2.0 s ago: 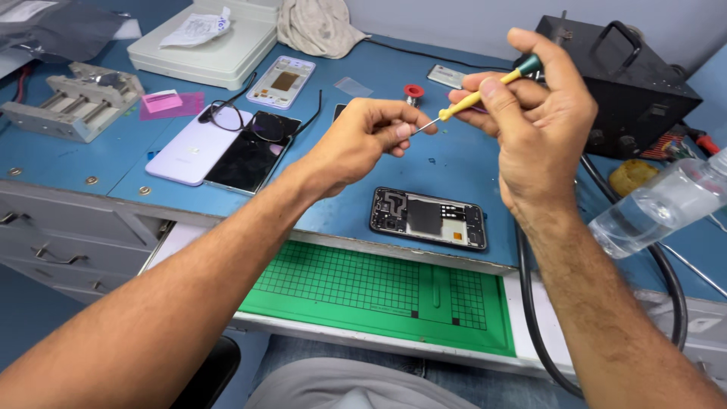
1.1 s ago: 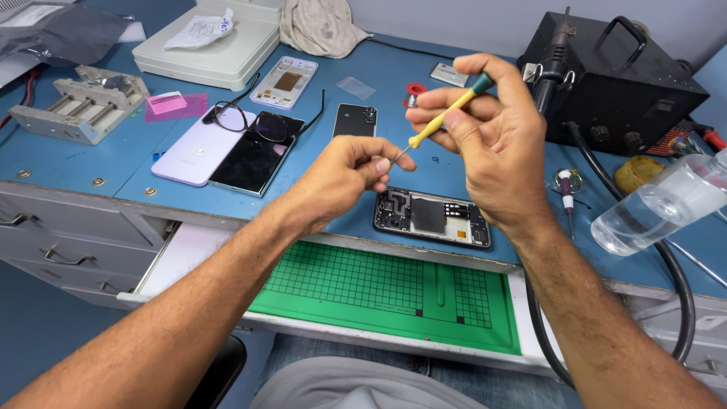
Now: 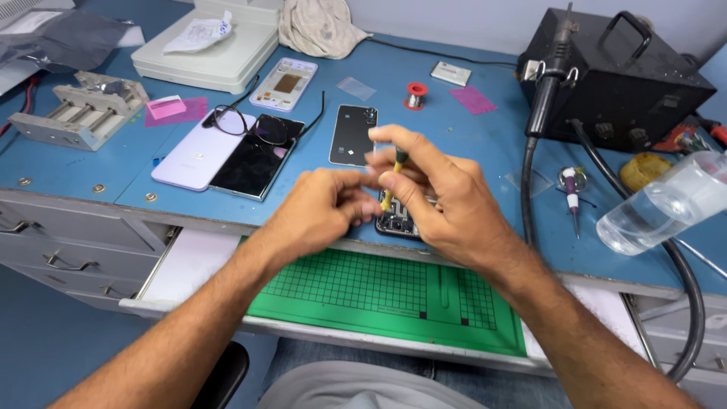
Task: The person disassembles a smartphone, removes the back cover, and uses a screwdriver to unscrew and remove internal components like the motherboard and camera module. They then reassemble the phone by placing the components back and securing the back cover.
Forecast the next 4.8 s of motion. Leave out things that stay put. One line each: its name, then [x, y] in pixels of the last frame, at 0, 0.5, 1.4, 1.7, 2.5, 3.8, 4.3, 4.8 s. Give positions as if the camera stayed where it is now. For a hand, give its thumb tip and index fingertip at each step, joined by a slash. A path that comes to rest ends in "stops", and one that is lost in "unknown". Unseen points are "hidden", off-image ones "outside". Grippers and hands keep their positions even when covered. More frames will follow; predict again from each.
yellow screwdriver with green cap: [393, 182] [392, 178] [406, 180] [395, 177] [422, 151] stops
left hand: [371, 206]/[378, 191] [449, 165]/[451, 147] [405, 94]/[409, 89] [371, 123]/[381, 110] [377, 172]/[385, 157] [394, 178]/[407, 164] [386, 174]/[399, 146] [390, 243]/[389, 150]
right hand: [384, 186]/[374, 137] [383, 186]/[382, 127] [396, 177]/[390, 126] [392, 174]/[384, 127] [422, 134]/[423, 91] [426, 134]/[413, 110] [409, 134]/[406, 96] [410, 138]/[401, 94]

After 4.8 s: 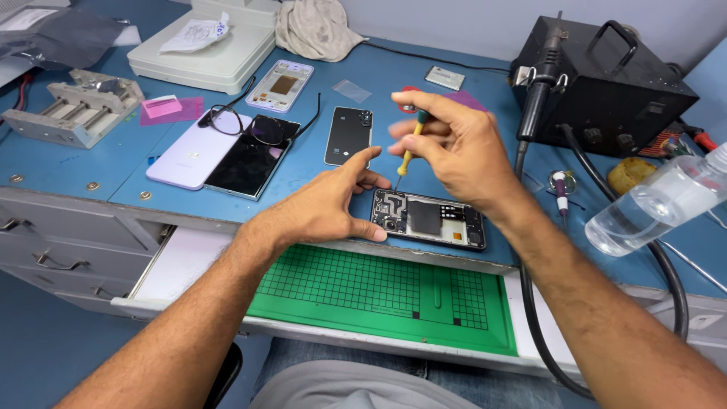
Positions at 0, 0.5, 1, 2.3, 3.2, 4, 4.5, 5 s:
yellow screwdriver with green cap: [411, 148] [414, 148] [462, 129] hidden hidden [449, 154] [449, 154] hidden
black phone back cover: [349, 135] [349, 135] [349, 135] [393, 137] [411, 141] [421, 126] [412, 129] [406, 138]
left hand: [383, 242]/[381, 150] [382, 242]/[375, 148] [381, 242]/[376, 151] [389, 140]/[385, 128] [426, 146]/[428, 124] [428, 132]/[432, 100] [399, 101]/[430, 106] [400, 105]/[422, 97]
right hand: [402, 138]/[393, 95] [404, 137]/[399, 93] [462, 126]/[461, 119] [423, 142]/[431, 115] [426, 140]/[429, 117] [440, 117]/[441, 106] [428, 114]/[430, 99] [424, 105]/[425, 102]

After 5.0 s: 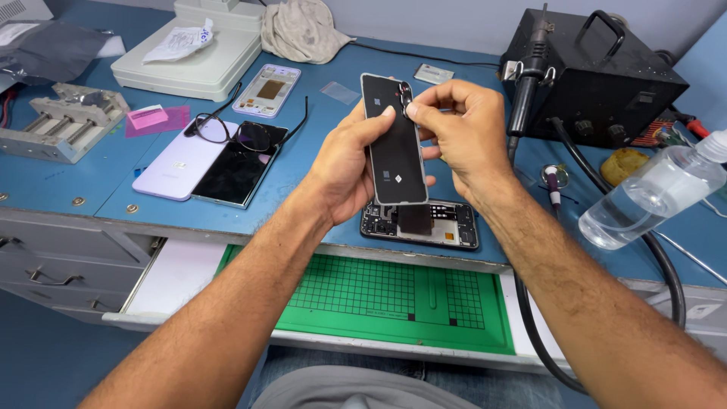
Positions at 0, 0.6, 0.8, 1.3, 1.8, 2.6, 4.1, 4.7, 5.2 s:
black phone back cover: [394, 140] [398, 148] [395, 169] [390, 174] [389, 177] [387, 171] [475, 169] [415, 221] [413, 222]
left hand: [386, 106]/[409, 96] [382, 107]/[404, 92] [384, 111]/[403, 105] [389, 124]/[381, 122] [396, 127]/[386, 134] [388, 118]/[383, 129] [367, 258]/[358, 164] stops
right hand: [412, 104]/[413, 102] [413, 110]/[405, 97] [413, 112]/[403, 104] [413, 122]/[411, 118] [414, 128]/[417, 131] [415, 128]/[409, 123] [500, 187]/[479, 163] [434, 259]/[414, 226] [432, 261]/[405, 232]

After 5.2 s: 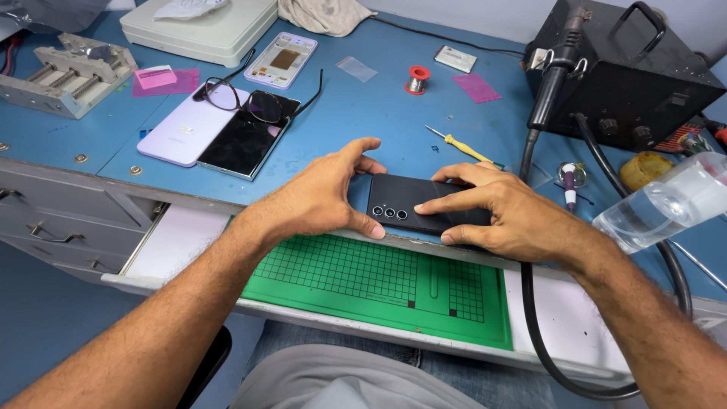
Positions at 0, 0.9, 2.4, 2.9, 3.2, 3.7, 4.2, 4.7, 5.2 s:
black smartphone body: [429, 207] [432, 204] [429, 166] [424, 144] [399, 156] [400, 161] [408, 165] [407, 156] [411, 180]
black phone back cover: [429, 204] [430, 201] [429, 169] [431, 140] [406, 153] [408, 157] [414, 159] [412, 152] [416, 174]
left hand: [379, 242]/[377, 143] [386, 242]/[398, 138] [395, 136]/[387, 136] [399, 139]/[383, 79] [403, 161]/[373, 87] [391, 155]/[388, 83] [385, 146]/[402, 86] [385, 144]/[393, 84] [394, 158]/[402, 109]
right hand: [443, 246]/[418, 214] [447, 249]/[414, 222] [487, 167]/[498, 155] [476, 145]/[463, 147] [457, 163]/[451, 159] [460, 176]/[460, 171] [461, 181]/[463, 175] [417, 220]/[441, 174] [410, 236]/[404, 186]

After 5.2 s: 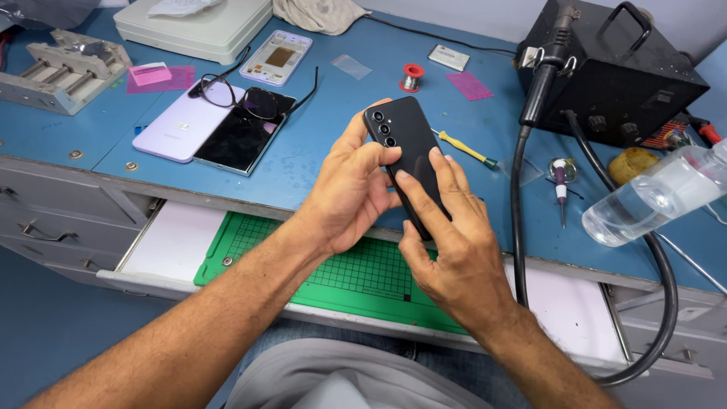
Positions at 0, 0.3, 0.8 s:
left hand: [392, 150]/[400, 103] [385, 124]/[388, 106] [381, 140]/[388, 118]
right hand: [409, 228]/[403, 178] [463, 183]/[437, 150] [467, 169]/[436, 153]

